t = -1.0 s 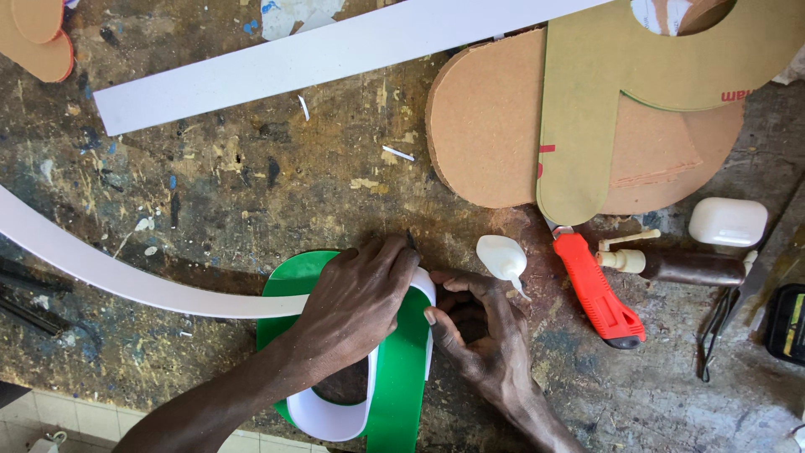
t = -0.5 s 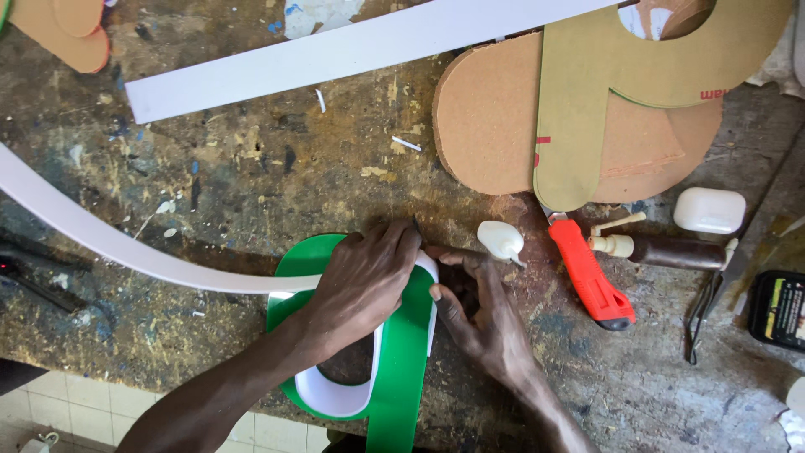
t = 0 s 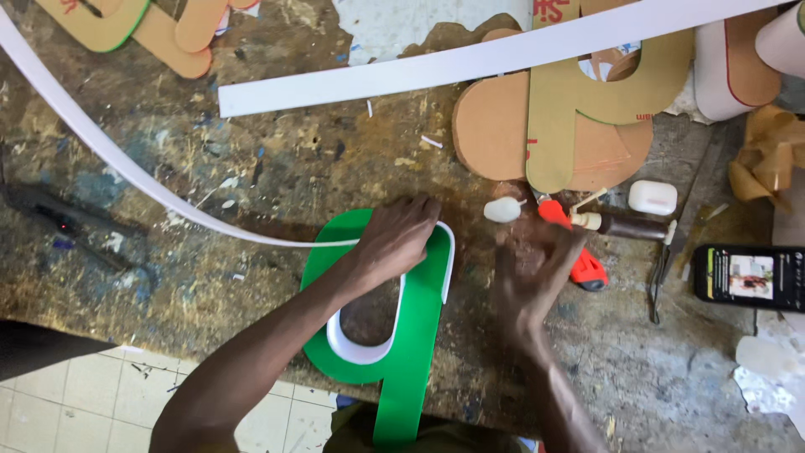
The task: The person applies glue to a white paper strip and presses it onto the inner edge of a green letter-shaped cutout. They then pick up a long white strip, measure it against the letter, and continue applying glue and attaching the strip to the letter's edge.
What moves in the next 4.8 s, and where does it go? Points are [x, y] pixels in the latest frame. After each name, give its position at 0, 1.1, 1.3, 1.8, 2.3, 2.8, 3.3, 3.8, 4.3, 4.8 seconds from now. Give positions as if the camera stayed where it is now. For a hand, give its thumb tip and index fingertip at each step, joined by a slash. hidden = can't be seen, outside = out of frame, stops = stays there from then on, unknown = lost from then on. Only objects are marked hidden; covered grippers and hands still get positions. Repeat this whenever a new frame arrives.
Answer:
long curved white strip: [170, 201] [162, 202] [163, 201] [166, 202] [165, 200] [162, 201] [155, 199] [153, 203] stops
small white glue bottle: [503, 210] [446, 285] [445, 279] [441, 275] [441, 282] [481, 310] [481, 198] stops
brown spray bottle with cream nozzle: [625, 226] [625, 226] [625, 226] [625, 226] [625, 226] [625, 226] [625, 226] [610, 223] [470, 250] [573, 200]
left hand: [413, 238]/[428, 216] [426, 226]/[432, 213] [424, 228]/[432, 215] [425, 232]/[431, 218] [427, 229]/[432, 215] [426, 230]/[432, 216] [427, 227]/[432, 212] [427, 230]/[432, 214] [417, 234]/[429, 213] [417, 233]/[431, 213]
right hand: [504, 232]/[533, 230] [450, 288]/[442, 280] [448, 282]/[439, 275] [447, 281]/[436, 275] [440, 286]/[434, 278] [467, 300]/[482, 293] [469, 210]/[483, 192] [599, 239]/[594, 212] [462, 252]/[469, 267] [566, 207]/[581, 196]

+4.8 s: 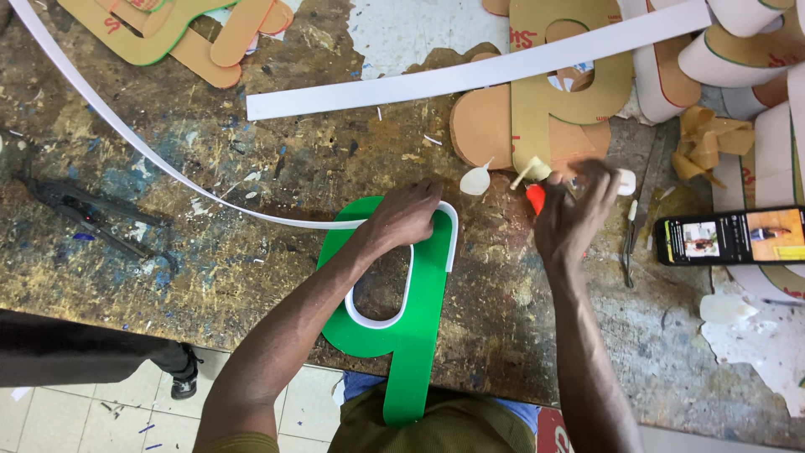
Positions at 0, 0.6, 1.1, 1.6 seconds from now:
green letter-shaped cutout: [421, 310] [406, 314] [406, 315] [412, 325]
long curved white strip: [191, 185] [255, 167] [268, 168] [290, 177]
brown spray bottle with cream nozzle: [553, 180] [575, 172] stops
left hand: [423, 216]/[434, 199] [445, 240]/[460, 223] [445, 250]/[459, 228] [443, 241]/[432, 236]
right hand: [549, 176]/[560, 169] [464, 271]/[464, 241] [473, 241]/[473, 232] [469, 243]/[466, 237]

